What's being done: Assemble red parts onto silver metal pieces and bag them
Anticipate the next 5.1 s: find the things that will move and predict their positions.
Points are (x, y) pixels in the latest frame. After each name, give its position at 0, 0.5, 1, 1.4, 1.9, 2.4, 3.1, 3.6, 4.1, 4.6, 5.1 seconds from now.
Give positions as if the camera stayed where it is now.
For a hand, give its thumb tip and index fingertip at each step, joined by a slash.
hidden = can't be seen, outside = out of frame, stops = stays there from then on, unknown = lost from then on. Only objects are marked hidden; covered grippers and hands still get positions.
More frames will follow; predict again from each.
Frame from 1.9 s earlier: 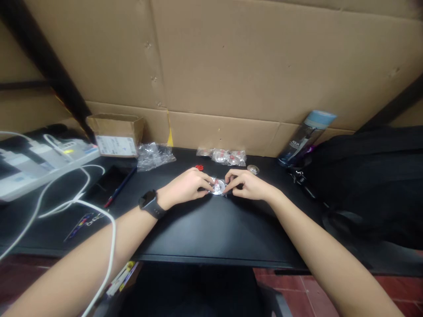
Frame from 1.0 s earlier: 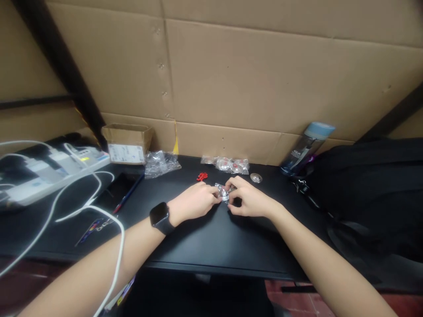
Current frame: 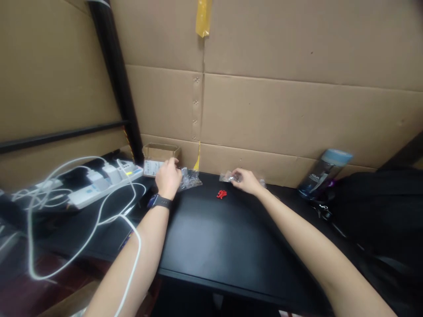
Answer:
clear bag filled with silver and red parts: (229, 178) (241, 182) stops
round silver metal piece: (274, 199) (274, 199) (275, 198) (274, 198) (254, 204) (251, 204) (250, 200) (247, 203) (245, 200) (240, 200) (241, 202)
small red plastic part: hidden hidden hidden hidden hidden (218, 196) (240, 200) (239, 202) (236, 200) stops
left hand: (177, 170)/(180, 163) (211, 190)/(215, 186) (225, 196)/(229, 194) (223, 196)/(227, 194) (219, 198)/(220, 194) (219, 197)/(218, 198) (239, 201)/(243, 200) (241, 201)/(242, 202) (240, 199)/(239, 201) (240, 197)/(240, 198) (239, 201)/(240, 193)
right hand: (234, 182)/(232, 177) (262, 189)/(257, 183) (271, 202)/(268, 193) (273, 202)/(271, 193) (251, 213)/(247, 201) (252, 214)/(243, 198) (252, 207)/(248, 194) (249, 209)/(245, 195) (245, 209)/(243, 194) (239, 208)/(240, 190) (239, 209)/(239, 194)

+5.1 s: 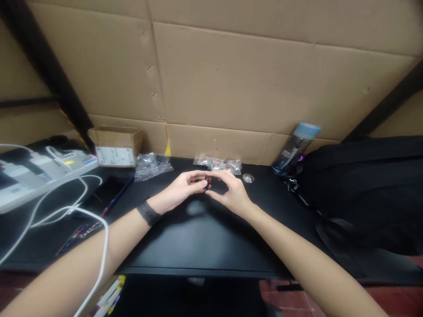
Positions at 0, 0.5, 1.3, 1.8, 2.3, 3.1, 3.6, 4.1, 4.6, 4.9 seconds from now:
round silver metal piece: (208, 183) (211, 181) (210, 187) (218, 185) (223, 184) stops
round silver metal piece: (248, 178) (248, 178) (248, 178) (248, 178) (248, 178) (248, 177) (248, 176) (240, 169) (218, 178) (213, 181)
small red plastic part: (208, 182) (211, 180) (214, 188) (221, 185) (225, 183) stops
small red plastic part: hidden hidden hidden hidden hidden hidden hidden (195, 176) (212, 178) (214, 180)
left hand: (208, 183)/(211, 174) (210, 192)/(210, 173) (212, 196)/(214, 184) (211, 201)/(218, 189) (211, 204)/(218, 192) (188, 183)/(191, 182) (196, 183)/(194, 183) (195, 176)/(196, 178) (210, 183)/(212, 178) (209, 182)/(211, 180)
right hand: (208, 191)/(206, 175) (211, 185)/(211, 185) (219, 186)/(219, 188) (223, 184)/(224, 185) (232, 177)/(231, 177) (248, 181)/(244, 173) (247, 180)/(245, 172) (240, 175)/(238, 162) (223, 187)/(220, 170) (218, 190)/(215, 172)

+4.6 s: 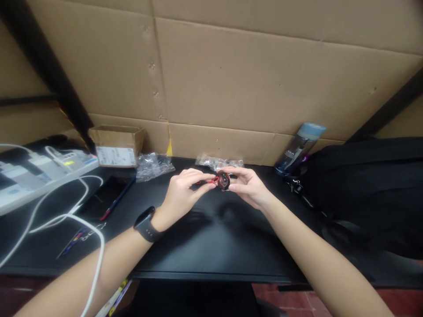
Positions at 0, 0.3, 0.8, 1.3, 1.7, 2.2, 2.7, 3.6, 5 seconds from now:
round silver metal piece: (223, 180) (219, 182) (216, 181) (213, 183) (214, 183) (213, 182) (214, 181) (215, 184) (238, 183)
small red plastic part: (217, 180) (218, 181) (216, 182) (211, 182) (212, 183) (210, 182) (215, 181) (217, 184) (241, 182)
left hand: (215, 185)/(216, 179) (214, 184)/(215, 181) (211, 182)/(213, 183) (210, 183)/(212, 185) (211, 184)/(213, 186) (209, 184)/(211, 184) (212, 178)/(216, 177) (218, 195)/(218, 176) (212, 201)/(215, 196)
right hand: (229, 188)/(225, 171) (223, 192)/(220, 173) (220, 192)/(217, 173) (214, 194)/(213, 174) (214, 194)/(214, 176) (211, 195)/(216, 174) (215, 193)/(214, 175) (220, 185)/(218, 186) (244, 180)/(244, 181)

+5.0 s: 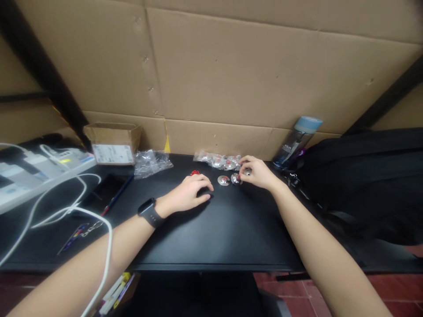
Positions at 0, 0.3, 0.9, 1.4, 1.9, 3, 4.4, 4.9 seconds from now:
round silver metal piece: (223, 180) (223, 180) (223, 180) (223, 180) (223, 180) (219, 188) (209, 171) (210, 174)
round silver metal piece: (236, 179) (235, 181) (233, 182) (233, 182) (232, 180) (232, 183) (211, 171) (212, 174)
small red plastic part: (225, 180) (225, 180) (225, 180) (225, 180) (225, 180) (217, 186) (208, 170) (209, 173)
small red plastic part: (239, 178) (237, 180) (236, 180) (235, 179) (235, 179) (234, 179) (212, 170) (213, 173)
left hand: (210, 196)/(213, 192) (209, 195)/(213, 193) (209, 195)/(213, 194) (200, 181)/(204, 179) (171, 170)/(174, 161) (216, 189)/(224, 186) (208, 171)/(204, 173) (207, 172)/(205, 175)
right hand: (241, 175)/(241, 177) (239, 176)/(239, 178) (237, 176)/(237, 178) (235, 184)/(229, 171) (235, 186)/(229, 175) (235, 180)/(231, 181) (216, 175)/(211, 173) (215, 175)/(214, 164)

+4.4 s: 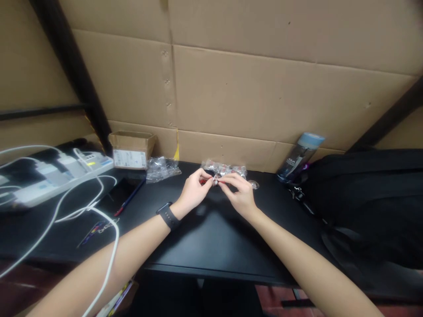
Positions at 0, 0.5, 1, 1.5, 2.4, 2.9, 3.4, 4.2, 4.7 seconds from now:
round silver metal piece: (217, 180) (218, 182) (218, 184) (217, 202) (223, 194) (222, 196) (226, 192) (218, 182) (217, 184)
small red plastic part: (219, 179) (219, 182) (220, 183) (218, 203) (225, 194) (223, 195) (228, 192) hidden hidden
right hand: (222, 183)/(218, 182) (221, 183)/(221, 173) (220, 184)/(221, 176) (226, 202)/(220, 189) (229, 192)/(225, 188) (222, 196)/(219, 195) (231, 192)/(229, 194) (220, 183)/(219, 181) (218, 187)/(218, 178)

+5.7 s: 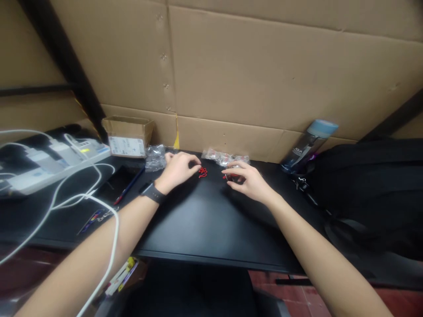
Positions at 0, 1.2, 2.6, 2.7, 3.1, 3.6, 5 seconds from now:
round silver metal piece: (228, 178) (240, 170) (233, 191) (233, 191) (225, 191) (219, 195) (222, 185)
round silver metal piece: (229, 178) (242, 171) (234, 191) (234, 191) (227, 191) (220, 195) (224, 185)
small red plastic part: (225, 177) (237, 168) (231, 189) (231, 189) (223, 189) (218, 192) (223, 186)
small red plastic part: hidden (244, 168) (236, 188) (235, 188) (228, 188) (222, 189) (224, 186)
small clear plastic bag: (169, 161) (221, 186) (215, 203) (215, 203) (211, 203) (212, 201) (226, 178)
left hand: (200, 165)/(200, 165) (211, 175)/(214, 170) (220, 193)/(223, 191) (220, 193)/(222, 191) (220, 187)/(220, 188) (219, 187)/(218, 189) (223, 185)/(219, 161)
right hand: (229, 182)/(222, 173) (236, 176)/(232, 164) (234, 200)/(227, 190) (233, 200)/(226, 190) (227, 199)/(222, 190) (223, 191)/(223, 186) (234, 173)/(233, 162)

